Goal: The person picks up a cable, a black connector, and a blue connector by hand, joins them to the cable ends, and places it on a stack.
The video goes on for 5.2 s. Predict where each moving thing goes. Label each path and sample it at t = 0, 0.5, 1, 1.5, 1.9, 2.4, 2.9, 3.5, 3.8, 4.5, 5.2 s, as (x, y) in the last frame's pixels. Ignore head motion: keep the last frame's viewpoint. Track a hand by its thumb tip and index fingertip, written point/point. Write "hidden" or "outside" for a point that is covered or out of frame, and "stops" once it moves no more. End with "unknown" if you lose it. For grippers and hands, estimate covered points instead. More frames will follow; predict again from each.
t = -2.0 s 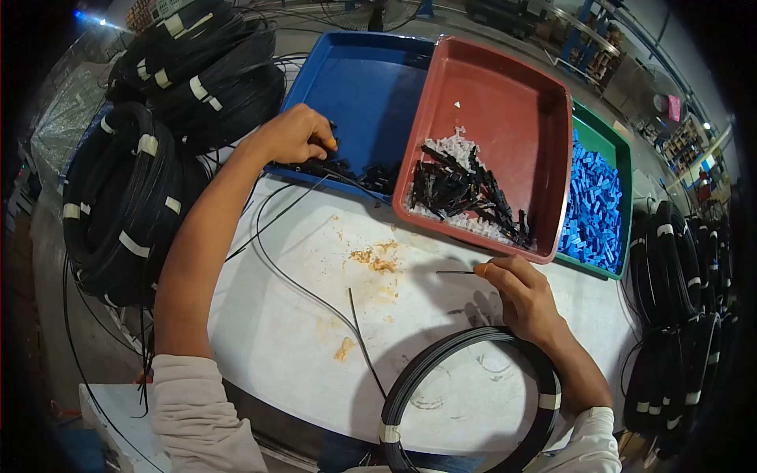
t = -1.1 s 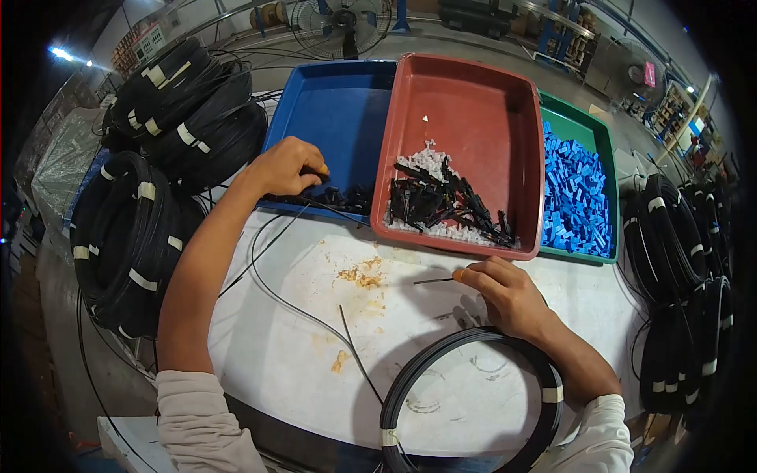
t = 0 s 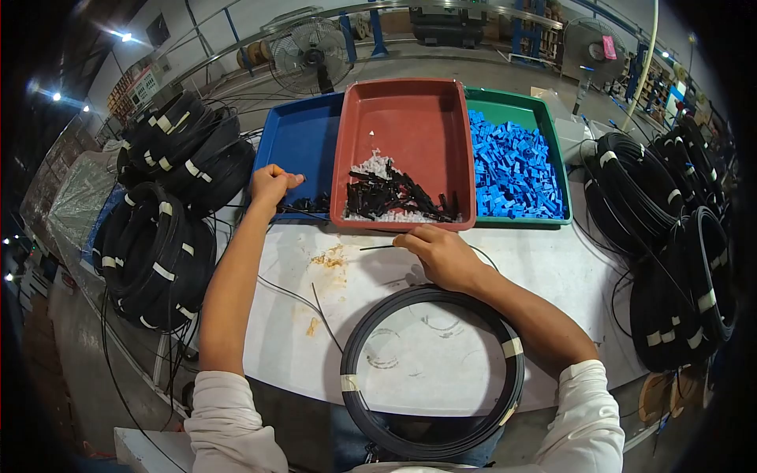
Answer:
coiled black cable: (432, 293) (423, 293) (423, 293) (428, 295) (431, 293) (431, 292) (425, 291) (406, 296) (406, 297) (403, 298) (433, 292)
small black connector cap: hidden hidden hidden hidden (300, 177) (376, 219) (375, 230) hidden hidden hidden hidden
left hand: (299, 181)/(288, 179) (324, 191)/(319, 180) (316, 198)/(317, 184) (301, 186)/(302, 173) (306, 181)/(304, 166) (377, 228)/(361, 194) (375, 240)/(354, 198) (264, 178)/(270, 161) (243, 183)/(250, 170) (264, 186)/(274, 164) (327, 163)/(314, 131)
right hand: (422, 264)/(400, 241) (421, 266)/(396, 245) (421, 266)/(396, 245) (419, 267)/(397, 245) (418, 258)/(406, 241) (434, 220)/(432, 212) (426, 236)/(422, 229) (426, 246)/(419, 241) (423, 246)/(417, 239) (418, 258)/(411, 251) (439, 229)/(432, 221)

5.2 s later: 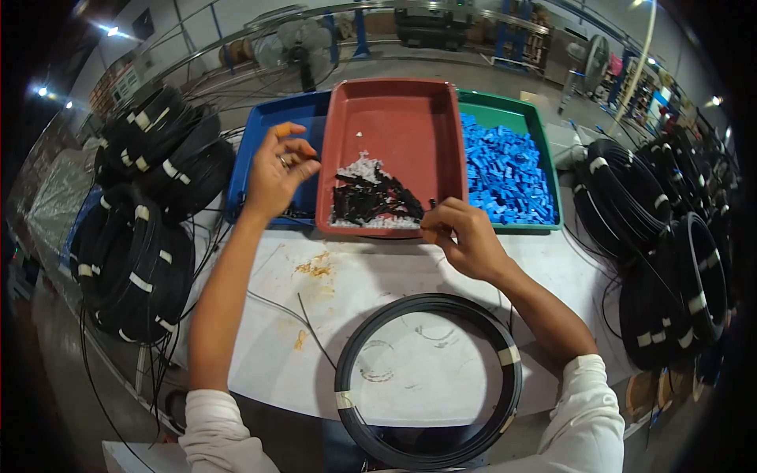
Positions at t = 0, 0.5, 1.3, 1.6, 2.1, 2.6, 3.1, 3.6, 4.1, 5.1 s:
coiled black cable: (428, 303) (446, 304) (443, 303) (443, 302) (434, 302) (434, 301) (442, 300) stops
small black connector cap: (317, 157) (417, 189) (444, 219) (440, 220) hidden hidden hidden hidden hidden hidden
left hand: (316, 165)/(302, 130) (416, 195)/(395, 146) (430, 229)/(417, 173) (425, 225)/(416, 177) (378, 215)/(384, 175) (372, 190)/(371, 169) (401, 217)/(409, 213) (394, 186)/(405, 175) (384, 171)/(385, 150) (404, 195)/(405, 183)
right hand: (434, 237)/(427, 228) (456, 214)/(450, 194) (472, 227)/(451, 209) (473, 222)/(453, 206) (430, 248)/(423, 240) (433, 254)/(424, 247) (453, 232)/(443, 221) (460, 223)/(447, 214) (458, 227)/(446, 219) (466, 224)/(456, 215)

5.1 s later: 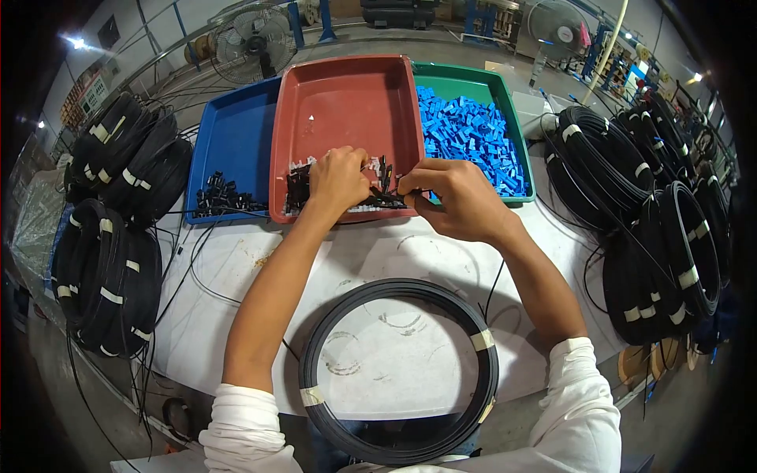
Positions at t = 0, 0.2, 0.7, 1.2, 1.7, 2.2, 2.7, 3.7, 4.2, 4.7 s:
long black connector: hidden hidden hidden hidden (330, 163) (348, 162) (376, 191) (365, 206) (368, 211) hidden
left hand: (359, 176)/(360, 164) (354, 174)/(357, 159) (344, 170)/(344, 159) (346, 168)/(347, 161) (323, 153)/(327, 140) (357, 186)/(349, 140) (378, 212)/(379, 171) (368, 215)/(349, 158) (357, 214)/(358, 166) (328, 176)/(342, 159)
right hand: (421, 202)/(408, 193) (419, 202)/(405, 195) (419, 203)/(407, 198) (420, 205)/(407, 200) (415, 203)/(402, 196) (403, 202)/(398, 189) (403, 189)/(396, 171) (406, 227)/(401, 221) (408, 217)/(400, 214) (428, 180)/(423, 171)

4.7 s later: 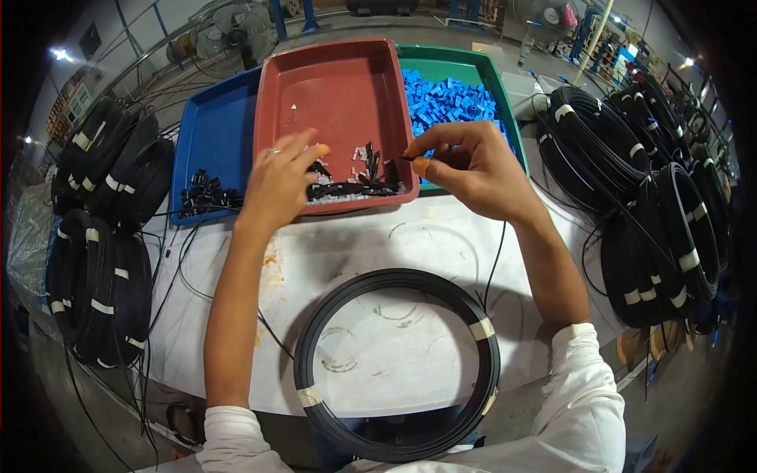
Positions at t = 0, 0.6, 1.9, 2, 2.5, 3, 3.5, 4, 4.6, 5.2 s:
coiled black cable: (396, 278) (401, 278) (382, 282) (383, 282) (383, 283) stops
long black connector: hidden hidden (333, 174) (331, 175) (360, 186) (357, 195) (362, 200) (348, 198) (335, 187) (345, 195)
left hand: (312, 165)/(326, 147) (345, 151)/(344, 142) (332, 170)/(317, 131) (331, 170)/(307, 124) (344, 186)/(330, 136) (345, 191)/(335, 145) (365, 203)/(349, 154) (358, 209)/(344, 149) (349, 187)/(310, 160) (356, 196)/(314, 162)
right hand: (417, 164)/(411, 155) (430, 172)/(417, 164) (397, 191)/(387, 178) (399, 189)/(389, 177) (393, 187)/(391, 178) (396, 202)/(387, 192) (395, 204)/(387, 196) (396, 206)/(386, 193) (413, 193)/(402, 171) (390, 200)/(390, 198)

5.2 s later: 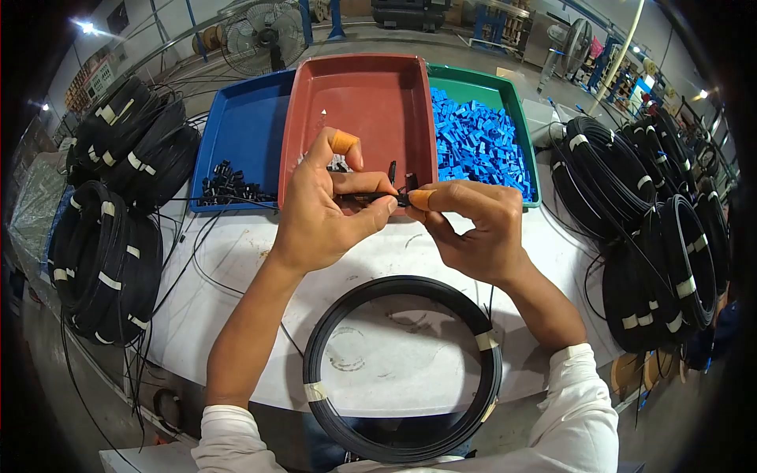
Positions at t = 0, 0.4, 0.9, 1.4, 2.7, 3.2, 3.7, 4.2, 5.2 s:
long black connector: (381, 199) (385, 210) (392, 200) (398, 205) (402, 212) (397, 206) (392, 209) (401, 196) (395, 224)
left hand: (390, 201)/(356, 165) (383, 205)/(351, 154) (402, 205)/(373, 159) (395, 210)/(373, 174) (377, 206)/(377, 205) (379, 199)/(365, 180) (384, 202)/(360, 172) (410, 204)/(380, 144) (388, 229)/(394, 184)
right hand: (420, 208)/(421, 206) (415, 223)/(417, 213) (428, 207)/(436, 202) (427, 215)/(425, 200) (412, 214)/(412, 204) (429, 212)/(417, 198) (422, 218)/(409, 210) (427, 201)/(428, 188) (424, 230)/(422, 215)

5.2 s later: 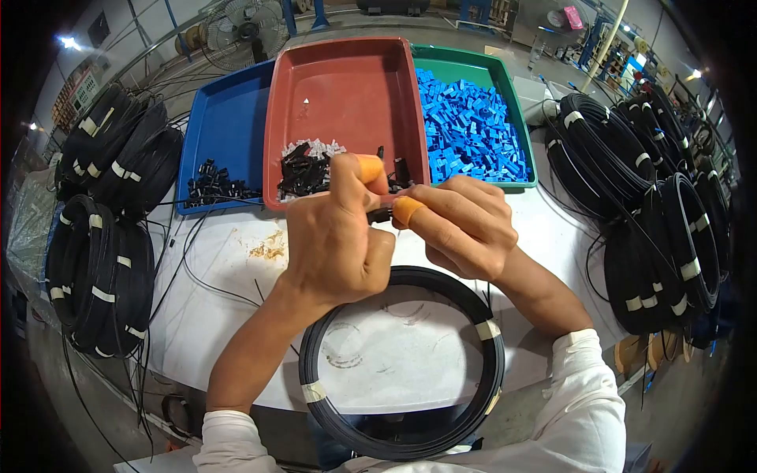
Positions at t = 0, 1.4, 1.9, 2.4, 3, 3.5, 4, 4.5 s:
coiled black cable: (401, 276) (405, 276) (404, 274) (405, 275) (412, 274) (413, 272) (427, 275) (404, 276)
long black connector: (381, 214) (386, 219) (392, 225) (387, 218) (388, 220) (382, 215) (379, 200) (376, 187)
left hand: (373, 220)/(376, 171) (375, 223)/(384, 181) (381, 232)/(388, 190) (381, 222)/(384, 187) (374, 218)/(381, 190) (366, 208)/(380, 184) (353, 226)/(368, 195) (368, 191)/(359, 156)
right hand: (413, 219)/(409, 203) (412, 230)/(391, 205) (403, 225)/(396, 206) (416, 217)/(403, 202) (412, 226)/(396, 208) (407, 222)/(397, 212) (400, 227)/(373, 216) (416, 195)/(389, 179)

